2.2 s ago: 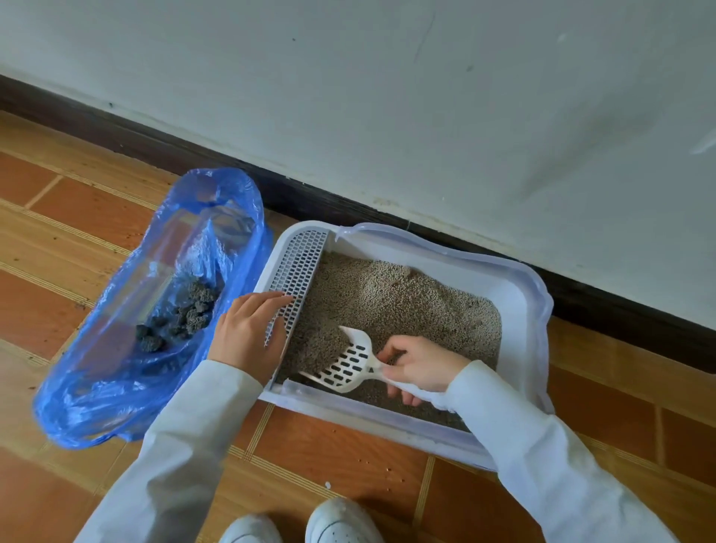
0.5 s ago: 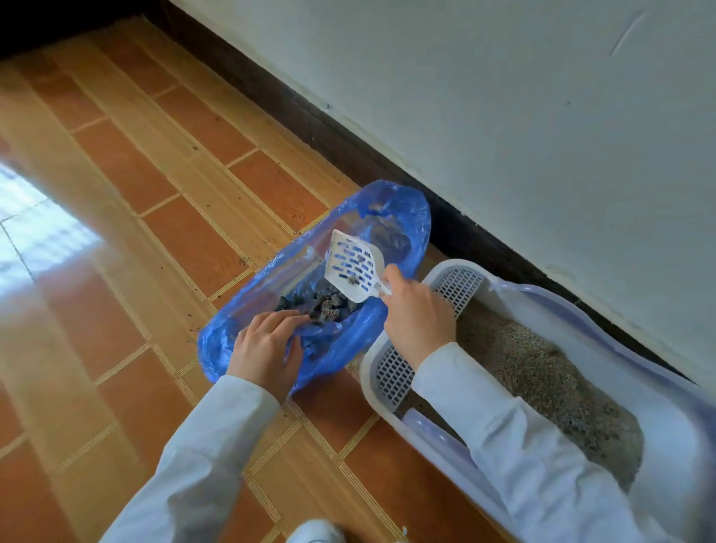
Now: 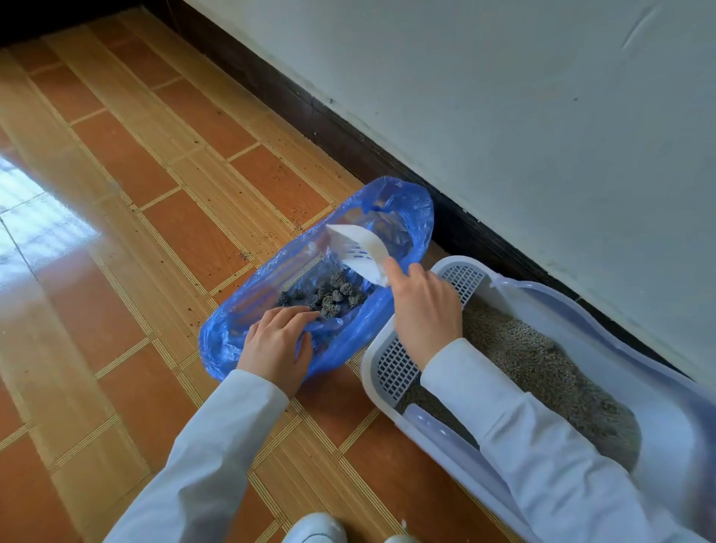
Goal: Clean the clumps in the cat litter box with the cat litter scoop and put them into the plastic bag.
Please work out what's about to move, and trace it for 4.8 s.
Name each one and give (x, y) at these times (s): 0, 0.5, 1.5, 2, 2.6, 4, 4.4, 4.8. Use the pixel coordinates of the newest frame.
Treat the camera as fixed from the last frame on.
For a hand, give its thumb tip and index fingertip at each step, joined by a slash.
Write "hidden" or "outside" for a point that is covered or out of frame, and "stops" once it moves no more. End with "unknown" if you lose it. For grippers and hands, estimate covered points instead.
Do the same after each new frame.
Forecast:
white slotted litter scoop: (369, 259) (528, 376) (546, 399) (556, 398) (555, 402) (477, 357) (394, 298) (359, 278)
left hand: (305, 336)/(315, 319) (409, 329)/(417, 319) (459, 352)/(463, 342) (457, 352)/(462, 340) (450, 351)/(457, 338) (410, 333)/(415, 321) (320, 325)/(327, 312) (291, 336)/(299, 323)
right hand: (403, 289)/(391, 262) (558, 400)/(553, 396) (570, 417)/(563, 415) (579, 428)/(576, 423) (588, 428)/(569, 432) (507, 391)/(503, 385) (414, 325)/(413, 320) (394, 298)/(385, 275)

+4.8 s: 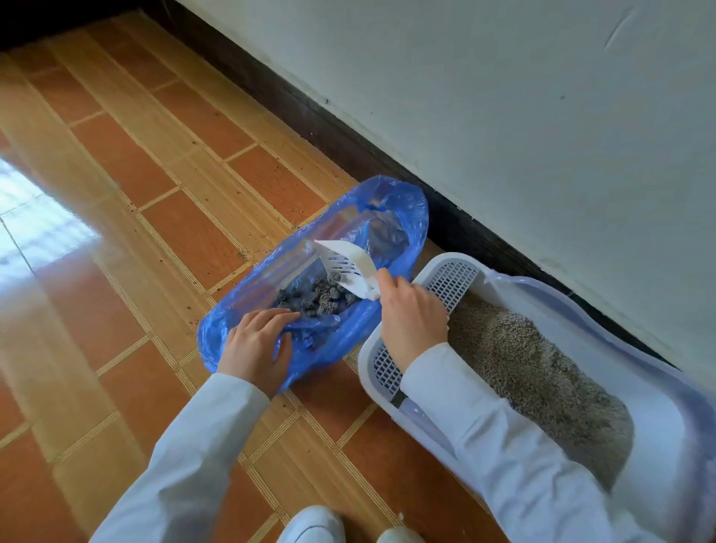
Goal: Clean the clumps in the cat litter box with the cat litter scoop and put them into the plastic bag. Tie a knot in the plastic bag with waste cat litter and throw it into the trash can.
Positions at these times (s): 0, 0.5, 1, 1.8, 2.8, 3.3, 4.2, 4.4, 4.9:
white slotted litter scoop: (356, 274) (408, 276) (550, 396) (514, 422) (514, 422) (514, 422) hidden hidden hidden
blue plastic bag: (315, 282) (315, 282) (315, 282) (315, 282) (319, 283) (310, 281) (222, 133) (197, 175) (102, 207)
left hand: (289, 331)/(297, 318) (308, 325)/(318, 312) (446, 349)/(452, 337) (349, 327)/(355, 316) (221, 343)/(190, 320) (233, 301)/(196, 276) outside outside unknown
right hand: (391, 294)/(381, 271) (435, 306)/(434, 295) (568, 437)/(568, 430) (477, 279)/(473, 273) (353, 223)/(366, 218) (305, 195)/(332, 219) outside outside outside

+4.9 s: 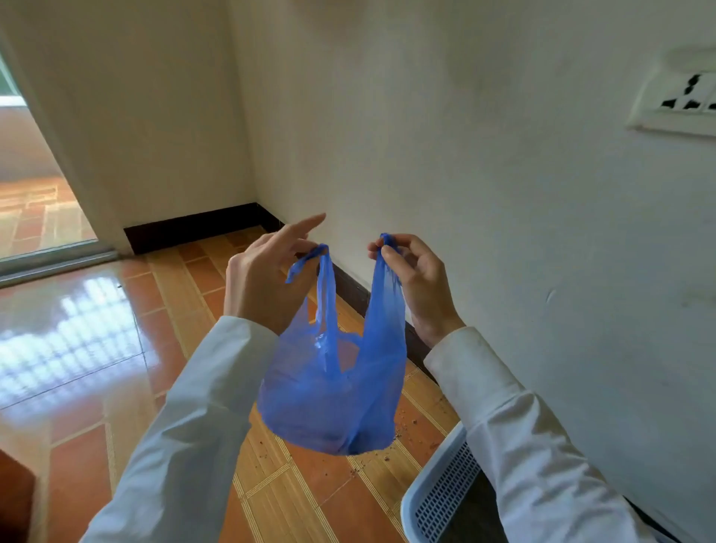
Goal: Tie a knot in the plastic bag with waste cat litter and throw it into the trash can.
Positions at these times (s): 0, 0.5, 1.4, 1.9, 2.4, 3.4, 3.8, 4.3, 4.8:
blue plastic bag: (336, 378) (344, 380) (361, 405) (362, 407) (372, 414) (352, 399) (348, 433) (352, 428) (363, 422)
left hand: (319, 254)/(318, 216) (335, 290)/(339, 251) (355, 316)/(361, 310) (355, 312)/(360, 305) (364, 336)/(374, 331) (293, 347)/(295, 343) (256, 407)/(255, 412) (273, 354)/(286, 349) (339, 344)/(358, 323)
right hand: (388, 250)/(380, 242) (374, 281)/(367, 262) (362, 317)/(363, 304) (365, 308)/(363, 313) (380, 326)/(375, 316) (420, 332)/(415, 349) (463, 394)/(459, 401) (446, 351)/(442, 365) (361, 341)/(350, 325)

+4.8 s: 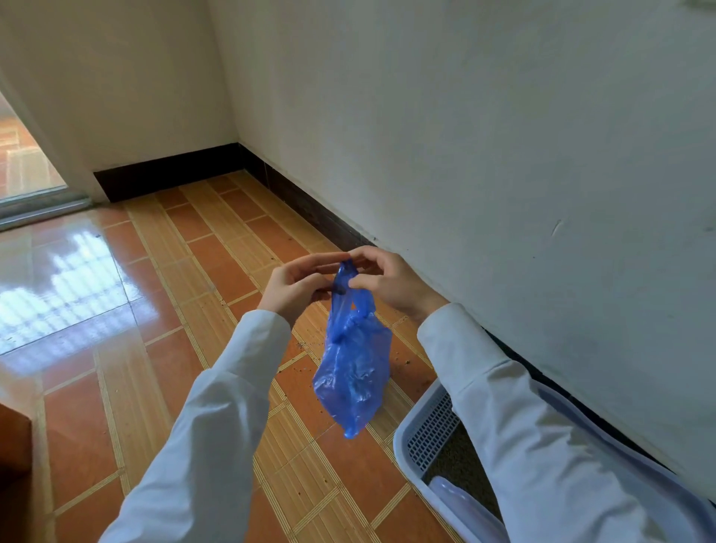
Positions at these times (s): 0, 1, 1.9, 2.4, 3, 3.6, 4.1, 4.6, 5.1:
blue plastic bag: (354, 360) (373, 368) (352, 366) (338, 309) outside hidden hidden outside outside
left hand: (327, 283)/(347, 260) (348, 291)/(346, 293) (336, 283)/(336, 279) (291, 136)/(292, 119) unknown
right hand: (351, 279)/(339, 263) (380, 290)/(370, 281) (366, 277)/(358, 284) (343, 145)/(339, 137) unknown

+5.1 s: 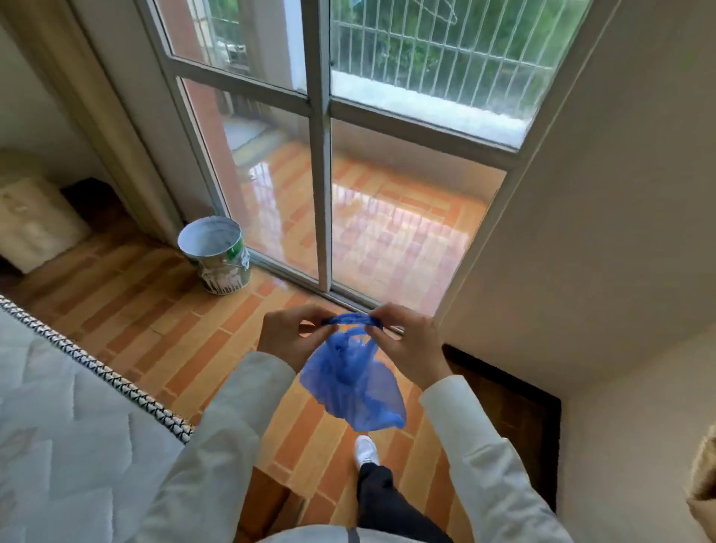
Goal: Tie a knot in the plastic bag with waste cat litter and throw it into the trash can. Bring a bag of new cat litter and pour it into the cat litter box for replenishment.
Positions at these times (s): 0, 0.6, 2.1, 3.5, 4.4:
blue plastic bag: (351, 375) (297, 294) (208, 225) stops
left hand: (330, 329)/(334, 318) (266, 215)/(267, 206) (154, 132)/(150, 127) (152, 116)/(148, 105) (203, 139)/(218, 139)
right hand: (370, 330)/(369, 321) (295, 206)/(292, 203) (178, 122)/(176, 118) (197, 109)/(200, 101) (225, 159)/(241, 153)

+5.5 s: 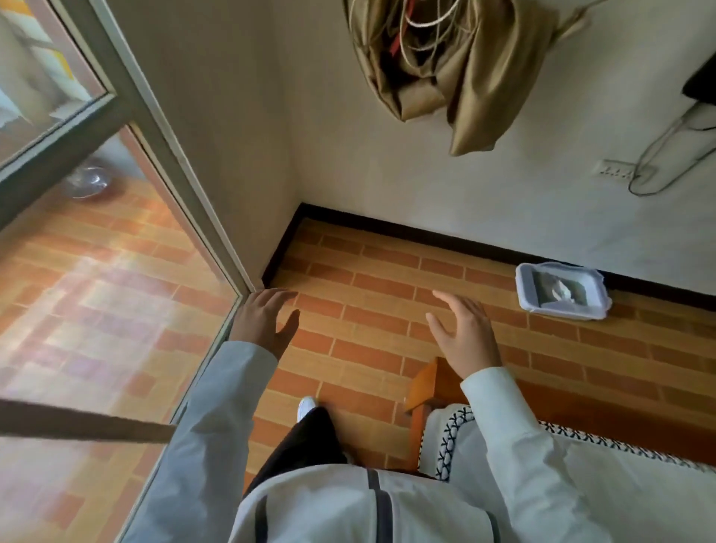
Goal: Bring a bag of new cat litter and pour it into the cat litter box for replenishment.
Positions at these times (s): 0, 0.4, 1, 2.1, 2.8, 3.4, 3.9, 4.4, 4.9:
left hand: (293, 313)/(292, 298) (373, 224)/(371, 219) (528, 171)/(526, 178) outside outside outside outside outside outside
right hand: (430, 315)/(433, 295) (492, 260)/(502, 246) (604, 248)/(619, 250) outside outside outside outside outside outside

